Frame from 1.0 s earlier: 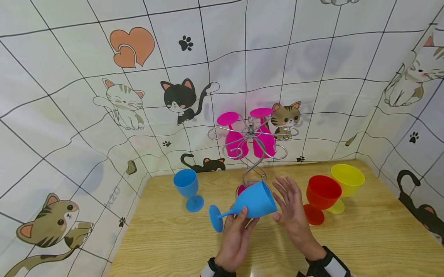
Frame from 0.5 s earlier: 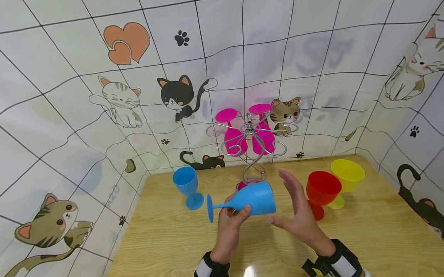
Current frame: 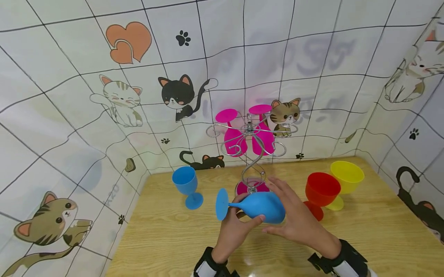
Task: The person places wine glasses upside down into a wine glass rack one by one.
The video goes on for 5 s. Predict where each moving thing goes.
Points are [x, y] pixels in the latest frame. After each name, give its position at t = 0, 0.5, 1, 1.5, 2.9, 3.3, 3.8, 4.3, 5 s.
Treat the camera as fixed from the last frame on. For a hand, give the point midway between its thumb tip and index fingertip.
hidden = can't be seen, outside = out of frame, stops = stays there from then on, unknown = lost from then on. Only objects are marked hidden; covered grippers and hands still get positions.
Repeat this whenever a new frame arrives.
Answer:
blue plastic wine glass: [253, 207] [253, 208] [254, 209] [260, 202] [258, 204] [245, 200] [212, 188] [200, 175] [212, 156]
left hand: [258, 203] [262, 206] [263, 207] [259, 203] [263, 207] [250, 203] [218, 192] [207, 178] [217, 159]
right hand: [267, 207] [265, 213] [267, 214] [267, 210] [264, 212] [271, 214] [280, 224] [279, 231] [278, 236]

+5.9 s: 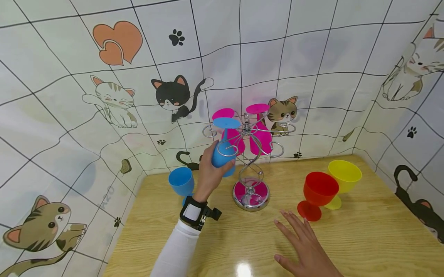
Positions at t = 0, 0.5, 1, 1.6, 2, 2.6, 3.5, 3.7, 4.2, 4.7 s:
blue plastic wine glass: [225, 148] [223, 145] [221, 144] [213, 143] [211, 144] [208, 146] [210, 149] [211, 150] [216, 153] [216, 153]
left hand: [228, 151] [226, 148] [223, 146] [217, 146] [215, 146] [213, 147] [215, 152] [216, 153] [220, 156] [219, 157]

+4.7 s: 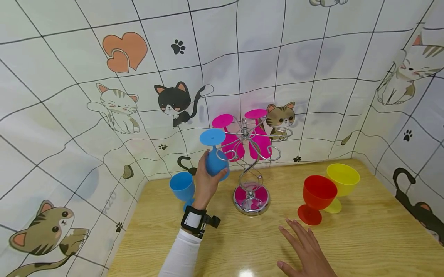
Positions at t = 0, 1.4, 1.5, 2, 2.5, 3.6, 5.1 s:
red plastic wine glass: [317, 198] [317, 198] [317, 198] [317, 198] [317, 198] [316, 198] [300, 198]
left hand: [219, 160] [243, 234] [244, 236] [248, 239] [254, 241] [278, 253] [257, 227]
right hand: [280, 244] [274, 239] [275, 240] [285, 235] [324, 215] [325, 196] [304, 192]

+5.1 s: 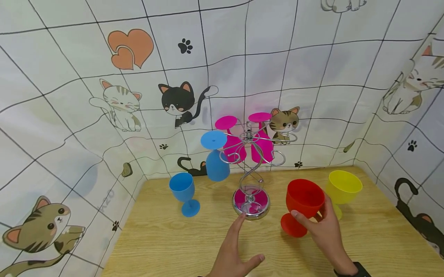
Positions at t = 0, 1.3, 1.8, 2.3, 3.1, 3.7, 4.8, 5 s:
red plastic wine glass: [302, 205] [264, 226] [257, 231] [255, 231] [243, 222] [243, 218] [242, 222] [243, 224]
left hand: [258, 232] [262, 228] [259, 227] [258, 226] [248, 219] [248, 218] [258, 230] [259, 233]
right hand: [307, 199] [267, 219] [260, 225] [258, 225] [260, 218] [258, 218] [254, 225] [254, 227]

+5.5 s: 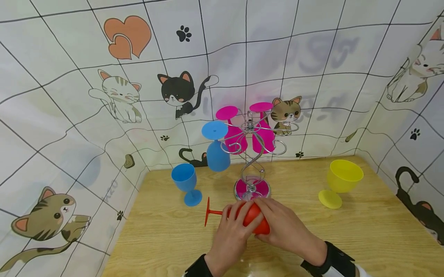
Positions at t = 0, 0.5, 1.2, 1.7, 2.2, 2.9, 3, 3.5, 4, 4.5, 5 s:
red plastic wine glass: [244, 215] [245, 216] [247, 208] [252, 203] [252, 198] [248, 203] [248, 203] [246, 206] [244, 205] [251, 209] [258, 212]
left hand: [261, 226] [261, 226] [251, 226] [237, 216] [241, 205] [251, 206] [252, 207] [252, 208] [251, 208] [258, 211] [263, 215]
right hand: [257, 220] [257, 221] [260, 213] [263, 209] [261, 207] [256, 212] [255, 213] [254, 215] [252, 218] [256, 215] [256, 218]

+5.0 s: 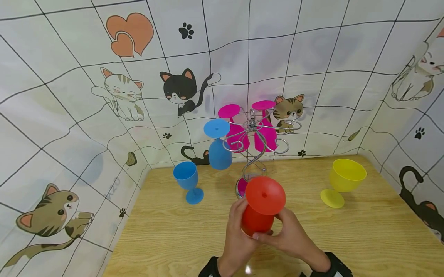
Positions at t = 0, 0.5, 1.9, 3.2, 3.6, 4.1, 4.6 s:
red plastic wine glass: [260, 211] [262, 213] [282, 197] [321, 147] [318, 138] [308, 134] [297, 135]
left hand: [266, 214] [266, 216] [254, 217] stops
right hand: [258, 216] [259, 218] [281, 202] [322, 147] [319, 138] [310, 132] [298, 134]

